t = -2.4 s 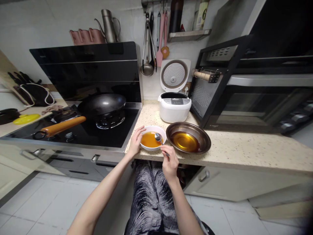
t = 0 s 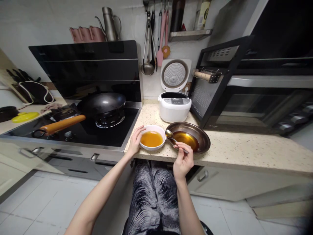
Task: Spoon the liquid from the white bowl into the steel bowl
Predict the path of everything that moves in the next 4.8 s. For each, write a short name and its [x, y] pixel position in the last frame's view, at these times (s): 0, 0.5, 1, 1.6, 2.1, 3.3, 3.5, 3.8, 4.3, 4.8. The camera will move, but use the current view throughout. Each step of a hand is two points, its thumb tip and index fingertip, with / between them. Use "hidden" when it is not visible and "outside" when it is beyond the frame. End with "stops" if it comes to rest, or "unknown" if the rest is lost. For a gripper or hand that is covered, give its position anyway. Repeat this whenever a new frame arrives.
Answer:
metal spoon: [176, 141] [176, 141] [176, 139] [161, 142] [160, 143] [168, 141] [172, 141] [179, 142] [179, 142] [176, 140]
right hand: [182, 148]/[178, 147] [177, 149]/[172, 145] [176, 150]/[170, 146] [165, 150]/[161, 149] [163, 149]/[159, 146] [177, 148]/[173, 148] [181, 148]/[178, 148] [186, 149]/[183, 148] [182, 149]/[180, 147] [177, 150]/[173, 146]

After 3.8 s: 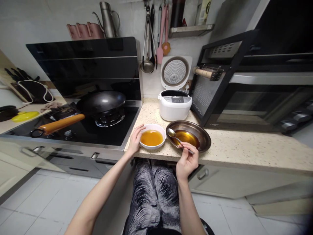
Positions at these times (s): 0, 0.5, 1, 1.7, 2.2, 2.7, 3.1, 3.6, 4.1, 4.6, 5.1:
metal spoon: [179, 141] [179, 141] [177, 139] [163, 141] [160, 141] [159, 142] [161, 142] [170, 139] [176, 140] [174, 139] [163, 140]
right hand: [187, 148]/[184, 147] [182, 148]/[180, 146] [177, 149]/[173, 145] [168, 149]/[164, 149] [163, 147]/[159, 146] [165, 146]/[161, 147] [168, 147]/[164, 148] [178, 148]/[174, 148] [178, 148]/[175, 146] [175, 150]/[169, 145] [166, 151]/[161, 148]

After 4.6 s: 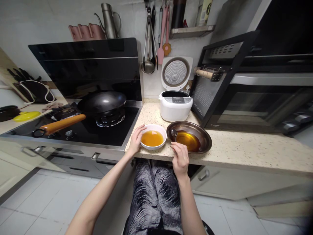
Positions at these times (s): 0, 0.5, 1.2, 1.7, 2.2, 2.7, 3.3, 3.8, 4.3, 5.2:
metal spoon: [175, 140] [163, 140] [160, 142] [160, 142] [170, 141] [180, 142] [179, 141] [178, 140] [164, 140] [160, 142]
right hand: [176, 150]/[169, 146] [167, 151]/[162, 149] [164, 145]/[160, 145] [168, 148]/[164, 148] [177, 148]/[173, 148] [186, 148]/[183, 148] [179, 150]/[173, 147] [178, 150]/[173, 147] [168, 147]/[164, 147] [166, 145]/[163, 145]

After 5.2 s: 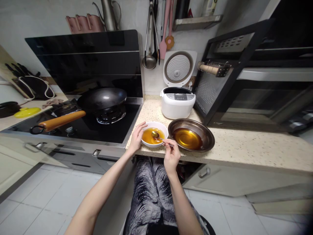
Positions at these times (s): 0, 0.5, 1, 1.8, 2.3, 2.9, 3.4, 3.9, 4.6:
metal spoon: [162, 140] [166, 140] [171, 139] [183, 139] [182, 137] [180, 138] stops
right hand: [167, 143]/[164, 143] [173, 145]/[169, 145] [178, 146]/[174, 145] [186, 146]/[183, 144] [182, 146]/[178, 143] [181, 146]/[177, 143] [181, 145]/[177, 142] [181, 145]/[176, 142] [183, 143]/[179, 140]

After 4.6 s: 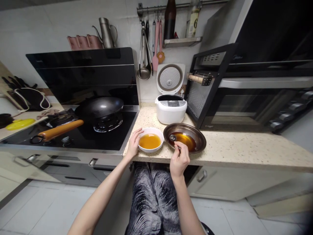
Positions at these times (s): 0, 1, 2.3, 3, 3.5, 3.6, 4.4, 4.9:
metal spoon: [175, 143] [176, 144] [158, 146] stops
left hand: [140, 135]/[145, 132] [140, 135]/[145, 132] [122, 135]/[134, 138] [140, 137]/[146, 134] stops
right hand: [178, 146]/[174, 144] [177, 146]/[171, 145] [161, 146]/[158, 146] stops

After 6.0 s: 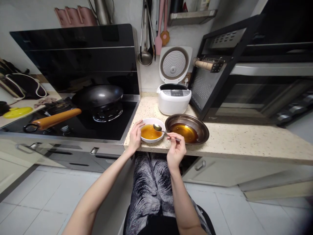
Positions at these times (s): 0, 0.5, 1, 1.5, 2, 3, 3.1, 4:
metal spoon: [166, 133] [179, 132] [182, 134] [180, 133] [180, 133] [158, 137] [158, 137] [163, 135]
right hand: [174, 137]/[170, 136] [187, 136]/[184, 136] [186, 138]/[181, 137] [181, 140]/[174, 137] [185, 141]/[181, 139] [162, 138]/[158, 139] [163, 138]/[159, 138] [172, 139]/[168, 140]

